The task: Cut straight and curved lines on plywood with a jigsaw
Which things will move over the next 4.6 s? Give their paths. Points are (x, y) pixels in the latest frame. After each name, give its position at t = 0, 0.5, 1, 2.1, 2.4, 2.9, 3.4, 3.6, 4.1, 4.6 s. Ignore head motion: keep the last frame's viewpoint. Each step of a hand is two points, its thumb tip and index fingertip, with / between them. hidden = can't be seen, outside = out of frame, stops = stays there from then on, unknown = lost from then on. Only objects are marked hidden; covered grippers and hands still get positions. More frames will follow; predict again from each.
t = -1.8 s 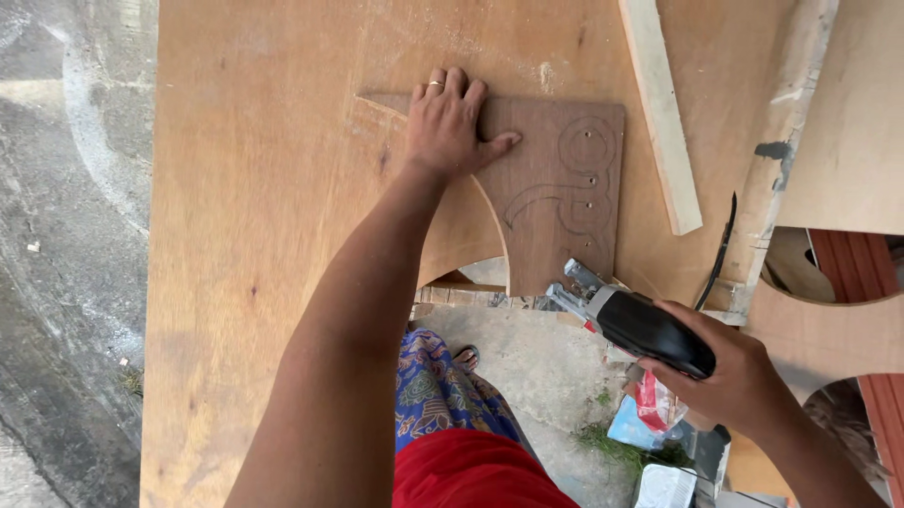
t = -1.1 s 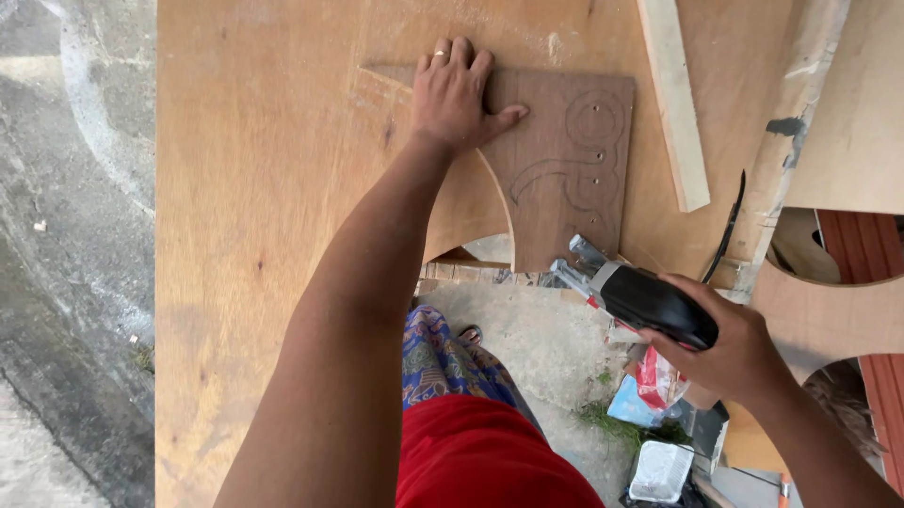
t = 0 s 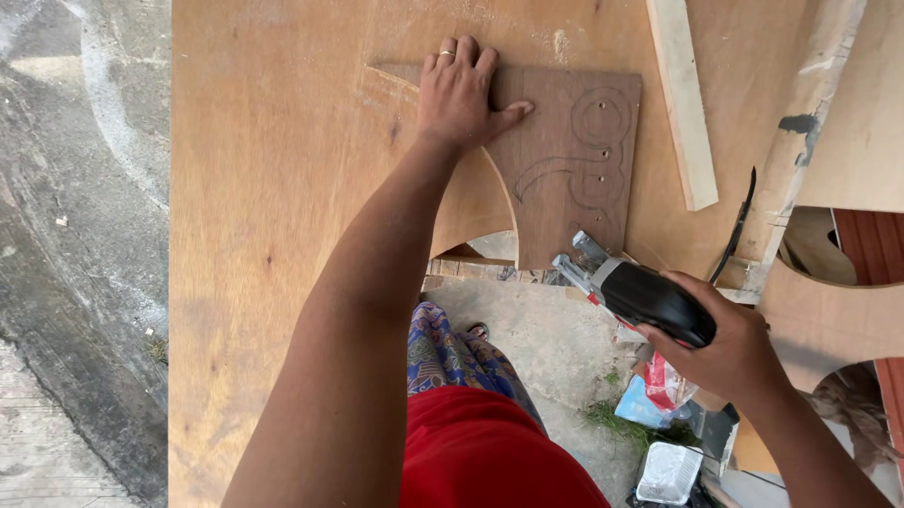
dark plywood piece with drawn pattern: (552, 145) (551, 144) (552, 143) (548, 146) (547, 146) (544, 149) (543, 150) (543, 151) (537, 154) (532, 158)
left hand: (531, 107)/(485, 70) (531, 106)/(485, 72) (532, 105)/(485, 71) (524, 108)/(477, 77) (523, 106)/(477, 77) (521, 109)/(473, 83) (518, 111)/(470, 83) (514, 115)/(466, 91) (509, 121)/(460, 98) (503, 128)/(453, 112)
right hand: (647, 331)/(664, 277) (643, 330)/(663, 278) (641, 328)/(662, 277) (636, 324)/(660, 274) (637, 320)/(660, 268) (634, 320)/(656, 269) (632, 316)/(654, 266) (633, 312)/(657, 263) (630, 310)/(656, 261) (628, 304)/(656, 259)

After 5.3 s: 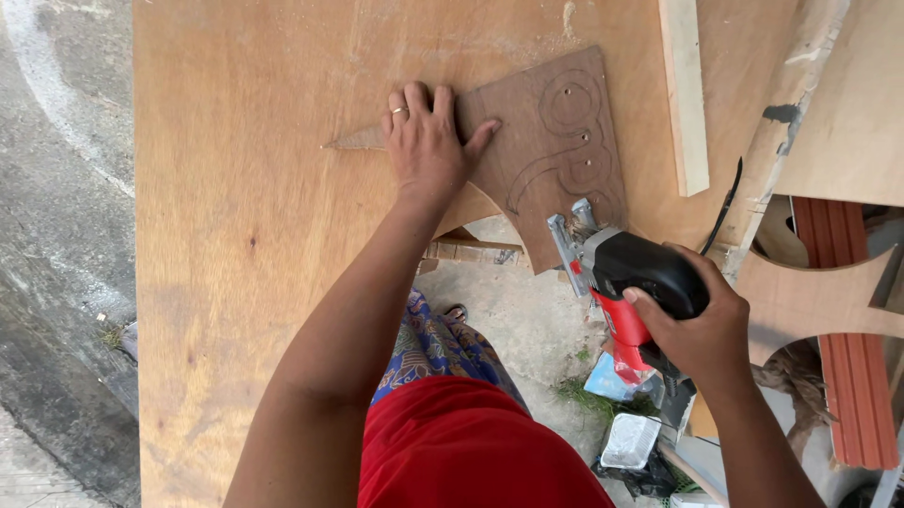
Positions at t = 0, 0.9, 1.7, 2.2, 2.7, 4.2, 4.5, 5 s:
dark plywood piece with drawn pattern: (534, 148) (536, 138) (537, 139) (532, 146) (529, 149) (517, 167) (516, 168) (513, 174)
left hand: (500, 120)/(446, 110) (498, 120)/(444, 105) (498, 126)/(434, 98) (500, 119)/(437, 110) (499, 120)/(438, 114) (481, 152)/(425, 158) (478, 159)/(425, 164) (473, 167)/(420, 175)
right hand: (631, 295)/(663, 251) (631, 298)/(665, 253) (642, 287)/(686, 250) (635, 295)/(676, 255) (632, 293)/(669, 249) stops

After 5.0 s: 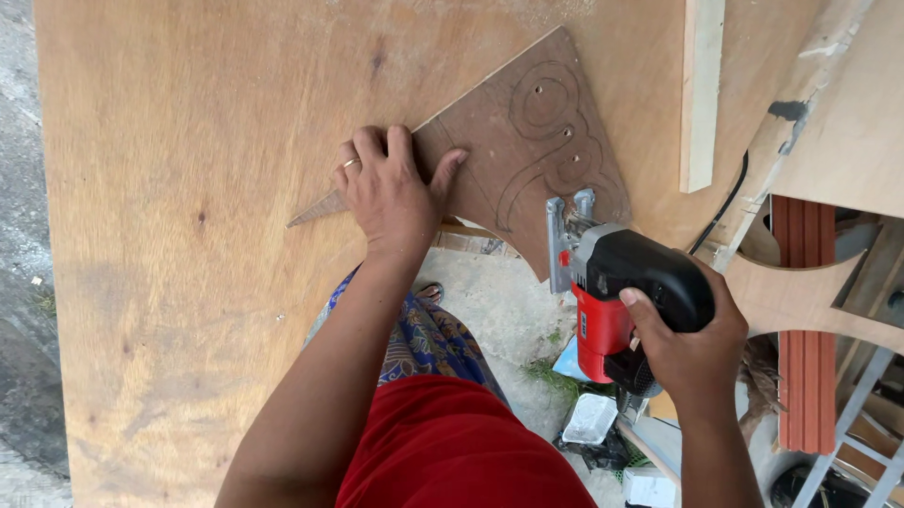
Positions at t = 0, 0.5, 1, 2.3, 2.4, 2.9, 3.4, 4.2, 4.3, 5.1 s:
red and black jigsaw: (627, 288) (626, 287) (624, 285) (637, 279) (638, 279) (602, 332) (635, 283) (775, 386) (778, 396) (838, 364)
dark plywood piece with drawn pattern: (510, 159) (509, 159) (509, 158) (511, 153) (508, 152) (491, 171) (516, 142) (510, 154) (510, 150) (538, 164)
left hand: (466, 148)/(404, 153) (461, 154)/(401, 162) (461, 155)/(400, 163) (465, 156)/(402, 159) (465, 159)/(404, 157) (454, 178)/(396, 152) (570, 147)/(563, 94) (575, 151)/(571, 91) (576, 154)/(570, 96) (615, 299)/(619, 268)
right hand: (627, 295)/(669, 257) (629, 293)/(668, 258) (627, 290)/(666, 257) (633, 288)/(683, 256) (632, 290)/(682, 261) (658, 349)/(646, 329) (616, 303)/(671, 265) (754, 405)/(818, 366) (766, 424)/(827, 389) (835, 380)/(880, 333)

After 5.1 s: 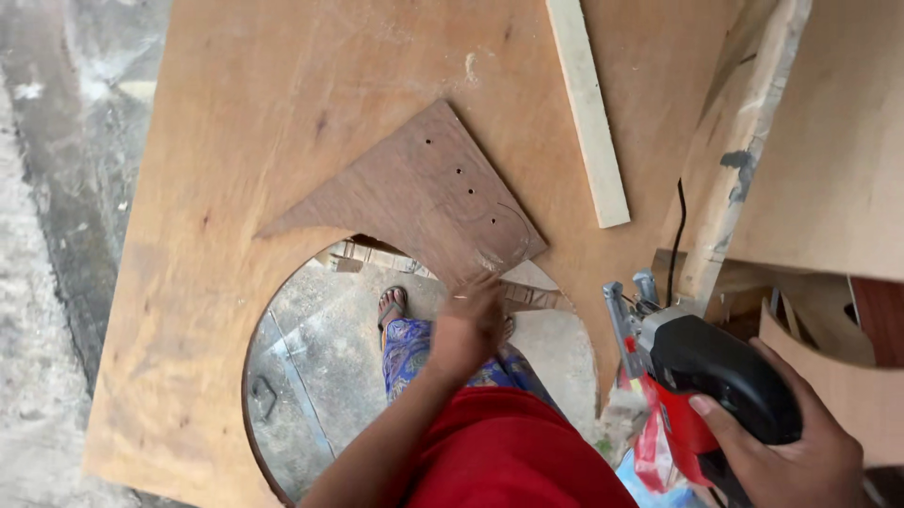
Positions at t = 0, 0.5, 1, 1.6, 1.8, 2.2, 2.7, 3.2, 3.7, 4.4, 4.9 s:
red and black jigsaw: (706, 384) (712, 386) (667, 377) (624, 368) (615, 364) (606, 368) (606, 364) (583, 360) (560, 355) (513, 333) (506, 310)
dark plywood piece with drawn pattern: (424, 193) (423, 200) (417, 142) (402, 151) (403, 151) (424, 156) (423, 165) (427, 166) (428, 165) (473, 182) (469, 179)
left hand: (513, 322)/(514, 291) (453, 289)/(450, 287) (356, 234)/(337, 201) (426, 290)/(430, 289) (391, 252)/(382, 256) (393, 237)/(382, 239) (378, 250)/(392, 274) (417, 270)/(411, 268) (416, 271)/(411, 265) (403, 254)/(401, 257) (403, 255)/(400, 260)
right hand: (695, 400)/(755, 352) (710, 402)/(751, 347) (662, 397)/(702, 342) (615, 384)/(665, 335) (607, 382)/(652, 329) (602, 388)/(640, 329) (600, 384)/(638, 323) (581, 382)/(615, 318) (558, 375)/(589, 312) (508, 356)/(543, 288) (505, 336)/(539, 269)

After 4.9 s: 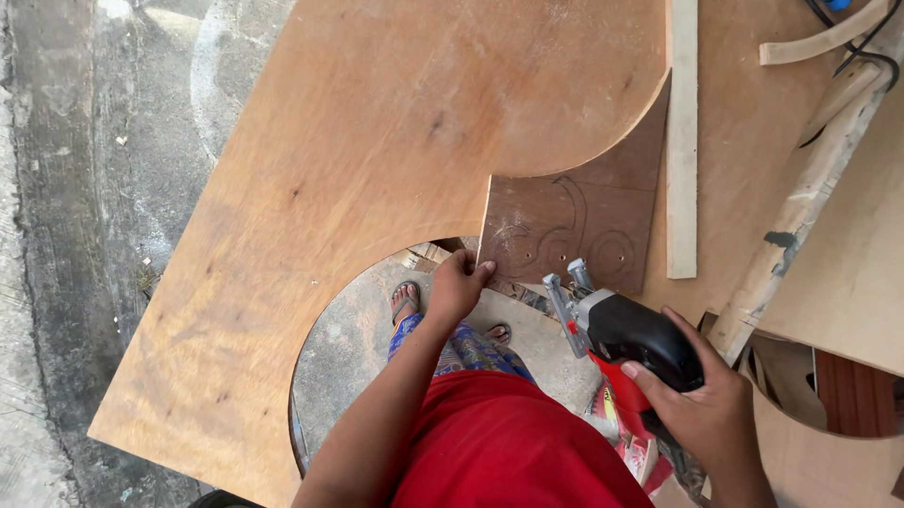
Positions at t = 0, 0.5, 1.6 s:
red and black jigsaw: (630, 344) (639, 321) (737, 383)
right hand: (631, 369)/(667, 313) (641, 352)/(669, 289) (746, 397)/(802, 359)

